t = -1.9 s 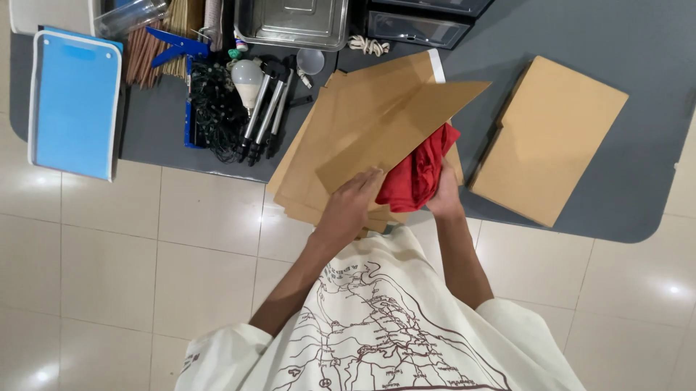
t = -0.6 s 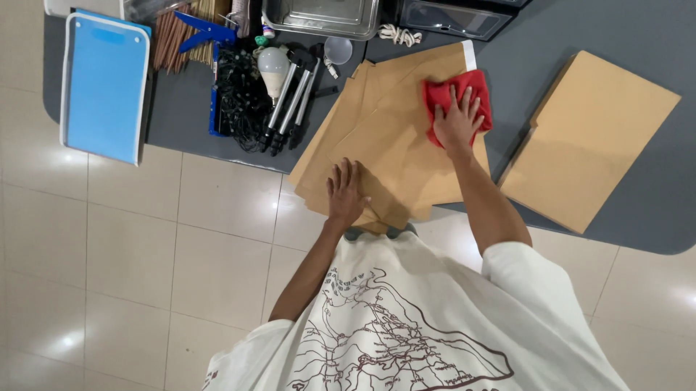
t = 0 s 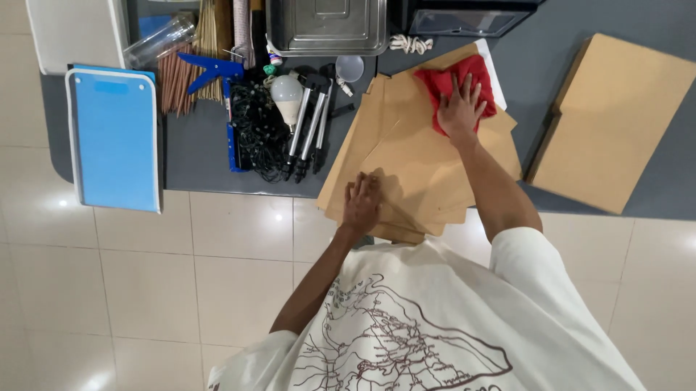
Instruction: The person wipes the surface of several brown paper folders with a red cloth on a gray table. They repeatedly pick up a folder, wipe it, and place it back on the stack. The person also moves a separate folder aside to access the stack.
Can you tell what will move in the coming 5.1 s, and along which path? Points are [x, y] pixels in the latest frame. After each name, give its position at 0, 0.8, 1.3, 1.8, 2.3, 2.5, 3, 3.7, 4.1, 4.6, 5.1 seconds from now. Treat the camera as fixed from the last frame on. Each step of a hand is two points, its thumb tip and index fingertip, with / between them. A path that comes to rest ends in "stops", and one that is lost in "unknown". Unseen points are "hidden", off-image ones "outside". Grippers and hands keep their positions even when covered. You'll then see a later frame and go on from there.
red cloth: [457, 93] [458, 132] [426, 189] [391, 182] [460, 146] [429, 151] [465, 119] [421, 123] [435, 205] [389, 198] [416, 207]
plain brown paper folder: [426, 152] [426, 152] [426, 152] [426, 152] [426, 152] [426, 152] [426, 152] [426, 152] [426, 152] [426, 174] [386, 189]
left hand: [377, 204]/[376, 178] [366, 207]/[371, 182] [376, 211]/[368, 174] [373, 206]/[361, 172] [382, 211]/[371, 177] [388, 214]/[367, 172] [389, 215]/[373, 171] [383, 200]/[372, 172] [383, 204]/[359, 167] [368, 183]/[366, 185] [334, 216]/[336, 208]
right hand: [440, 96]/[452, 74] [442, 151]/[454, 124] [416, 213]/[416, 183] [378, 210]/[378, 180] [450, 157]/[468, 132] [425, 168]/[439, 139] [457, 133]/[477, 106] [420, 143]/[424, 115] [428, 228]/[438, 200] [386, 233]/[386, 203] [401, 235]/[413, 204]

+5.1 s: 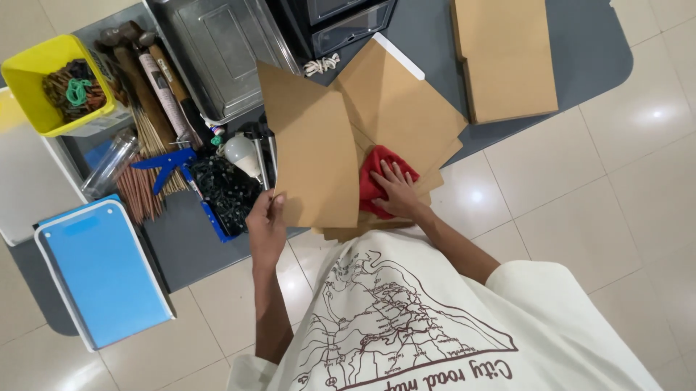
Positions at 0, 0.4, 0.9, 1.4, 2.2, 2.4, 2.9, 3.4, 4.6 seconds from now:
red cloth: [385, 179] [390, 184] [334, 190] [334, 190] [334, 190] [334, 190] [334, 190] [334, 190] [366, 210]
plain brown paper folder: [312, 152] [321, 146] [407, 129] [486, 56] [474, 54] [471, 53] [466, 54] [465, 34] [465, 34]
brown paper folder with white tab: [386, 122] [386, 122] [386, 122] [386, 122] [386, 122] [386, 122] [386, 122] [386, 122] [246, 148]
left hand: [280, 197]/[282, 192] [281, 203]/[286, 201] [359, 191]/[356, 183] [435, 119]/[430, 105] [434, 124]/[421, 109] [434, 127]/[421, 113] [436, 130]/[422, 112] [393, 122]/[392, 113] [303, 172]/[295, 171]
right hand: [375, 204]/[372, 172] [389, 160]/[385, 155] [445, 154]/[445, 133] [520, 89]/[530, 75] [512, 89]/[517, 83] [510, 88]/[513, 84] [504, 89]/[511, 83] [475, 86]/[490, 67] [363, 188]/[346, 163]

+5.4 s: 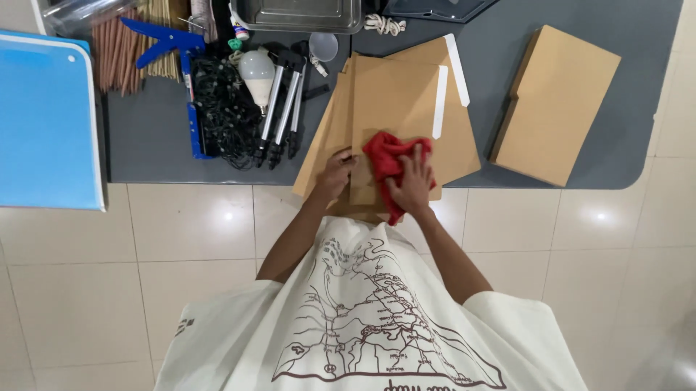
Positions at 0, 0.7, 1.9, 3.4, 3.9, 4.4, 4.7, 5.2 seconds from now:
red cloth: [398, 168] [417, 169] [388, 189] [378, 181] [411, 143] [420, 168] [432, 118] [430, 166]
right hand: [383, 181]/[396, 156] [422, 180]/[431, 144] [386, 199]/[384, 167] [360, 181]/[367, 156] [400, 134]/[412, 111] [407, 173]/[408, 149] [422, 110]/[432, 86] [422, 165]/[427, 140]

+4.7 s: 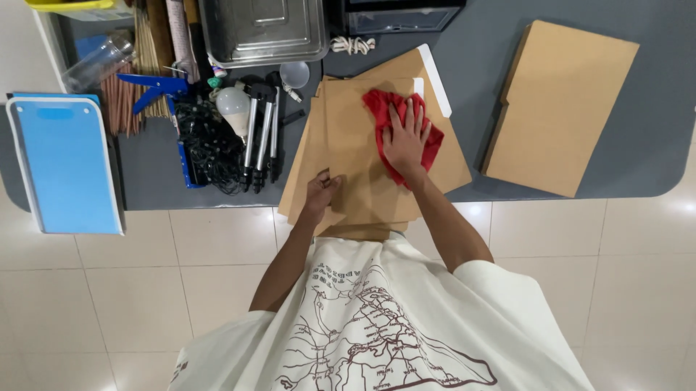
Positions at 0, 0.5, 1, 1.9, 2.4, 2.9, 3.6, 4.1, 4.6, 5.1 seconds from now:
red cloth: [403, 133] [408, 180] [412, 123] [356, 125] [350, 127] [380, 139] [372, 148] [419, 141] [385, 209] [377, 163]
left hand: [340, 180]/[341, 174] [342, 180]/[343, 175] [341, 178]/[342, 175] [341, 178]/[339, 177] [344, 180]/[346, 176] [342, 181]/[343, 174] [338, 181]/[339, 178] [339, 179]/[340, 174] [343, 189]/[340, 175] [318, 176]/[336, 178]
right hand: [385, 129]/[392, 103] [391, 184]/[394, 158] [392, 123]/[400, 95] [339, 129]/[334, 106] [333, 137]/[325, 114] [361, 148]/[363, 123] [354, 152]/[354, 128] [399, 141]/[403, 116] [369, 220]/[363, 200] [362, 168]/[353, 149]

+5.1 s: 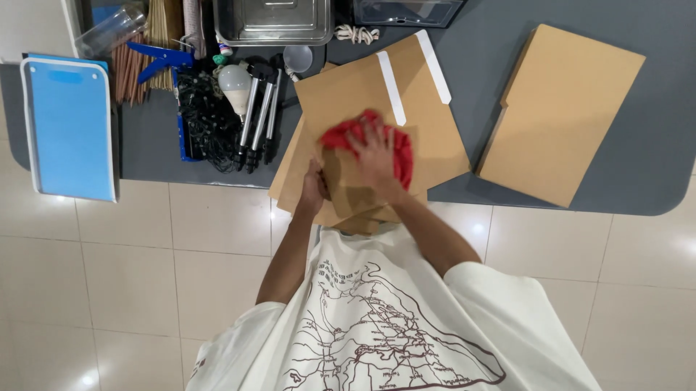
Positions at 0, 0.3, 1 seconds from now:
red cloth: [372, 148] [396, 192] [389, 192]
left hand: [313, 158]/[331, 162] [328, 162]/[331, 173] [333, 161]/[341, 165]
right hand: [356, 152]/[348, 132] [380, 197]/[373, 196] [364, 198]/[365, 193]

